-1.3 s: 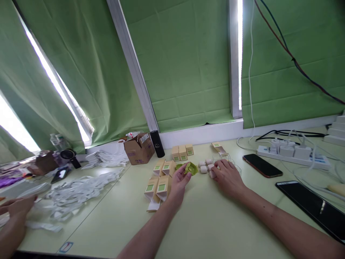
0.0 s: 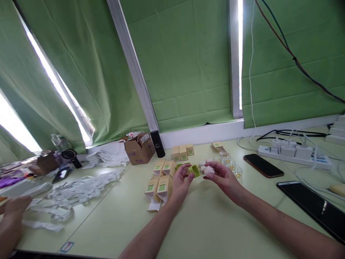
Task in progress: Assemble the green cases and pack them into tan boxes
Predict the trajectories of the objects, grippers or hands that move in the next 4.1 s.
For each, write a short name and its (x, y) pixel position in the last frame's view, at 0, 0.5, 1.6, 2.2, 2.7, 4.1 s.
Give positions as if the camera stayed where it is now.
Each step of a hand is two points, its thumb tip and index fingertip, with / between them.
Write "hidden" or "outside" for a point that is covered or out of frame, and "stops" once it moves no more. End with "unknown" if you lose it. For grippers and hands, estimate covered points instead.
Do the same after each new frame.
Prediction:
green case shell: (194, 171) (197, 173) (200, 177) (201, 174) (197, 171) (198, 175)
small white rounded insert: (209, 171) (205, 173) (205, 176) (206, 174) (202, 174) (201, 178)
left hand: (194, 173)/(191, 166) (197, 174)/(193, 169) (203, 181)/(194, 179) (203, 180)/(199, 168) (200, 177)/(197, 166) unknown
right hand: (209, 173)/(206, 166) (205, 174)/(203, 169) (203, 175)/(200, 174) (204, 173)/(204, 173) (202, 177)/(204, 174) (207, 181)/(198, 175)

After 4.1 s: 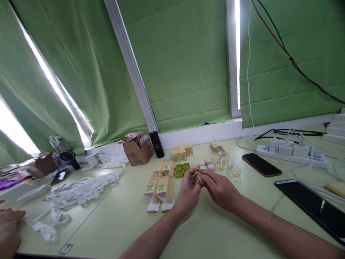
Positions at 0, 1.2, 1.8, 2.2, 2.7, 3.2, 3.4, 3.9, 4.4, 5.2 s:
green case shell: (196, 175) (197, 174) (197, 174) (197, 174) (198, 174) (201, 173) (201, 175) (198, 173) (193, 171) (188, 168)
small white rounded insert: (199, 178) (201, 179) (200, 178) (200, 178) (199, 177) (204, 169) (204, 169) (203, 170) (198, 173) (192, 170)
clear plastic case cover: (235, 173) (235, 173) (235, 173) (235, 173) (235, 173) (235, 173) (235, 173) (235, 173) (235, 173) (222, 175)
right hand: (206, 181)/(197, 175) (205, 181)/(198, 175) (205, 181)/(198, 176) (205, 181)/(198, 177) (206, 181)/(200, 170) (206, 174)/(204, 168) (207, 172)/(203, 173) (207, 171)/(205, 180) (205, 175)/(207, 182) (229, 179)/(224, 178)

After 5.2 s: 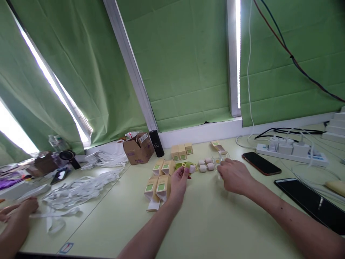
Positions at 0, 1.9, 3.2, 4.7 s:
green case shell: (188, 167) hidden (195, 171) (200, 171)
small white rounded insert: (192, 169) hidden (199, 175) (202, 175)
clear plastic case cover: (222, 173) (202, 178) (202, 178) (203, 176)
right hand: (229, 178)/(224, 177) (202, 177)/(199, 177) (201, 179)/(199, 175) (202, 178)/(202, 170)

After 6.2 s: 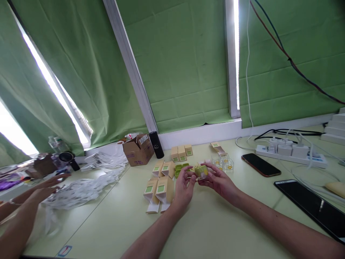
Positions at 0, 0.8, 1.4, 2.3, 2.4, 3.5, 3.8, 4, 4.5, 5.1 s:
green case shell: (199, 171) (198, 174) (197, 178) (202, 186) stops
clear plastic case cover: (204, 172) (202, 171) (198, 179) (202, 191) stops
tan box with green label: (217, 147) (217, 147) (217, 147) (216, 147) (216, 147) (200, 142) (184, 162) (184, 162) (197, 181) (197, 181)
left hand: (196, 175)/(193, 169) (200, 179)/(194, 168) (199, 185)/(196, 173) (204, 195)/(202, 183) (204, 195)/(202, 183) (185, 169)/(190, 168) (180, 168)/(186, 168) (181, 169)/(185, 166) (196, 183)/(191, 173) (192, 182)/(192, 181)
right hand: (208, 172)/(202, 165) (204, 178)/(204, 165) (209, 171)/(208, 165) (225, 152)/(222, 153) (224, 152)/(222, 154) (217, 150)/(213, 150) (209, 176)/(205, 176) (210, 178)/(206, 177) (212, 183)/(207, 168) (214, 184)/(202, 177)

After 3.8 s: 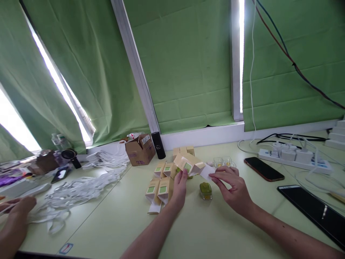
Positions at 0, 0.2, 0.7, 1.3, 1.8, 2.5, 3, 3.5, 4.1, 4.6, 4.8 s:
tan box with green label: (189, 163) (188, 163) (202, 183) (203, 182) (209, 179) (201, 172) (203, 170) (202, 172) stops
left hand: (184, 169)/(189, 169) (185, 170)/(189, 167) (200, 184)/(196, 175) (196, 183)/(197, 183) (203, 186)/(198, 172) (198, 183)/(188, 167) (198, 183)/(198, 173) (199, 181)/(198, 171) (201, 181)/(200, 172) stops
right hand: (214, 178)/(209, 178) (214, 180)/(211, 179) (216, 185)/(212, 170) (218, 187)/(207, 179) (215, 186)/(210, 169) (214, 189)/(206, 175) (215, 182)/(207, 170) (214, 183)/(206, 170) (213, 182)/(207, 170) (212, 179)/(207, 170) (212, 179)/(207, 170)

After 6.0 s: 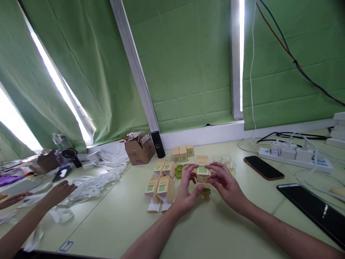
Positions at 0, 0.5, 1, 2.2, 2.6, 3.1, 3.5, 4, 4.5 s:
left hand: (202, 187)/(198, 168) (198, 181)/(195, 169) (198, 181)/(195, 169) (200, 181)/(197, 171) (199, 180)/(196, 172) (199, 180)/(197, 174) (193, 176)/(193, 173) (186, 170)/(191, 174) (193, 175)/(192, 168)

